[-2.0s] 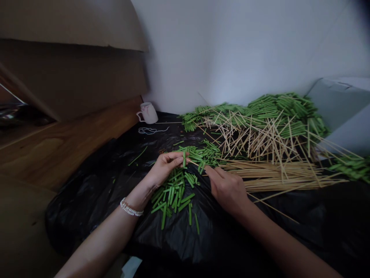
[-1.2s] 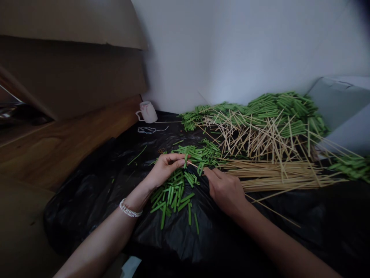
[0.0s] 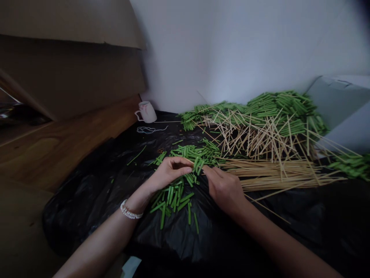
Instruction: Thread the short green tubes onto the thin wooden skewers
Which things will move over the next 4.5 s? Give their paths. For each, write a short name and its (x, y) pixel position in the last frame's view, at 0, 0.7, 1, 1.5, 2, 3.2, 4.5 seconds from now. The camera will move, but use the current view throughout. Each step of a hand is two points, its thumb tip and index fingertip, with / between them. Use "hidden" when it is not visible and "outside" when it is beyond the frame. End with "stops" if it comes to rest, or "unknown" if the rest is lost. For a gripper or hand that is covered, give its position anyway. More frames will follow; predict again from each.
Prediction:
short green tube: hidden hidden hidden (194, 188) (180, 158) (184, 157) (185, 155)
left hand: (193, 170)/(193, 168) (193, 198)/(190, 195) (194, 198)/(190, 196) (196, 188)/(194, 187) (182, 153)/(179, 154) (186, 159)/(186, 154) (187, 160)/(186, 155)

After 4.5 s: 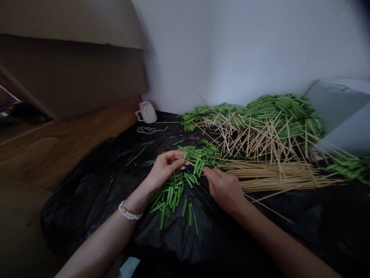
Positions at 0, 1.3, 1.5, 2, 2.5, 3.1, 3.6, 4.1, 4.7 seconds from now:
short green tube: (197, 166) (196, 167) (196, 168) (196, 168) (196, 169) (195, 169) (196, 168) (195, 170) (194, 174)
short green tube: (186, 156) (186, 156) (186, 158) (187, 158) (188, 159) (187, 160) (188, 162) (189, 164) (190, 168)
left hand: (188, 161)/(187, 156) (188, 162)/(187, 157) (188, 162)/(189, 158) (190, 162)/(191, 161) (190, 162)/(191, 161) (190, 162)/(192, 161) (190, 163)/(192, 162) (190, 165)/(193, 164) (192, 170)/(196, 168)

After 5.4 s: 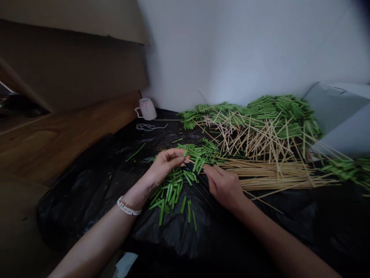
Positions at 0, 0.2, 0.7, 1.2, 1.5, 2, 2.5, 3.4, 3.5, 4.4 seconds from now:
short green tube: (186, 154) (185, 154) (185, 155) (186, 155) (186, 155) (188, 157) (188, 157) (189, 160) (189, 160) (191, 164)
left hand: (186, 158)/(187, 153) (186, 158)/(188, 153) (186, 158)/(189, 154) (186, 158)/(189, 154) (186, 158)/(189, 155) (189, 162)/(191, 157) (190, 160)/(190, 157) (191, 164)/(192, 160) (191, 164)/(192, 160) (192, 167)/(193, 164)

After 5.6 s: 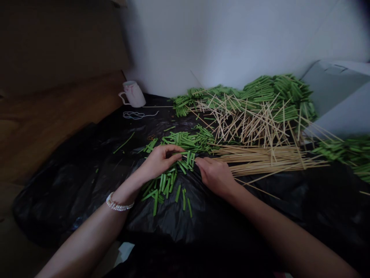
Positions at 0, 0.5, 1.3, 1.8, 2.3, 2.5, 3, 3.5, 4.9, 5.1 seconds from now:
short green tube: (188, 158) (188, 158) (188, 158) (188, 158) (189, 156) (189, 154) (192, 152) stops
short green tube: (184, 153) (184, 153) (184, 153) (184, 154) (184, 150) (177, 142) (179, 142) stops
left hand: (185, 156)/(186, 153) (184, 155)/(186, 153) (184, 156)/(186, 153) (184, 157)/(186, 154) (185, 152)/(185, 148) (179, 144)/(179, 140) (179, 145)/(182, 141) (178, 145)/(184, 143) (182, 147)/(182, 142) (181, 146)/(183, 143)
right hand: (199, 165)/(195, 162) (199, 165)/(195, 162) (200, 166)/(196, 163) (200, 166)/(197, 164) (201, 164)/(195, 161) (202, 162)/(195, 157) (204, 160)/(197, 154) stops

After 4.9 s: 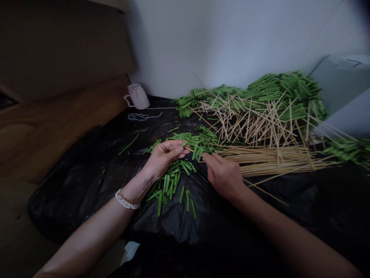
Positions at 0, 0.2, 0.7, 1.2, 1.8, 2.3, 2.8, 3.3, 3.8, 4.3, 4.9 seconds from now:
short green tube: hidden hidden hidden hidden (188, 169) (184, 149) stops
left hand: (185, 148)/(185, 143) (184, 147)/(186, 144) (185, 149)/(186, 144) (188, 154)/(186, 150) (188, 169)/(190, 169) (183, 146)/(183, 143) (181, 146)/(182, 142) (182, 147)/(180, 143) (182, 147)/(179, 143) (183, 148)/(181, 143) (182, 150)/(181, 146)

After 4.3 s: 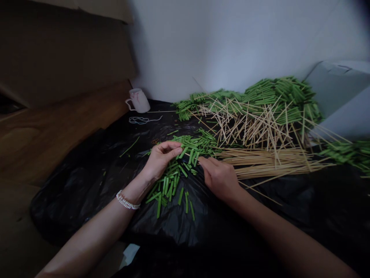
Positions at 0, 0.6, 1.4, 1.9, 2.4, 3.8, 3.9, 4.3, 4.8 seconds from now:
left hand: (182, 150)/(181, 146) (182, 153)/(180, 149) (185, 155)/(183, 151) (185, 155)/(185, 152) (186, 156)/(186, 152) (163, 135)/(166, 132) stops
right hand: (205, 165)/(198, 160) (206, 166)/(197, 160) (206, 165)/(199, 163) (207, 166)/(200, 157) (207, 165)/(198, 159) (240, 131)/(236, 136) (238, 132)/(233, 135) (240, 132)/(240, 127) (230, 146)/(224, 138)

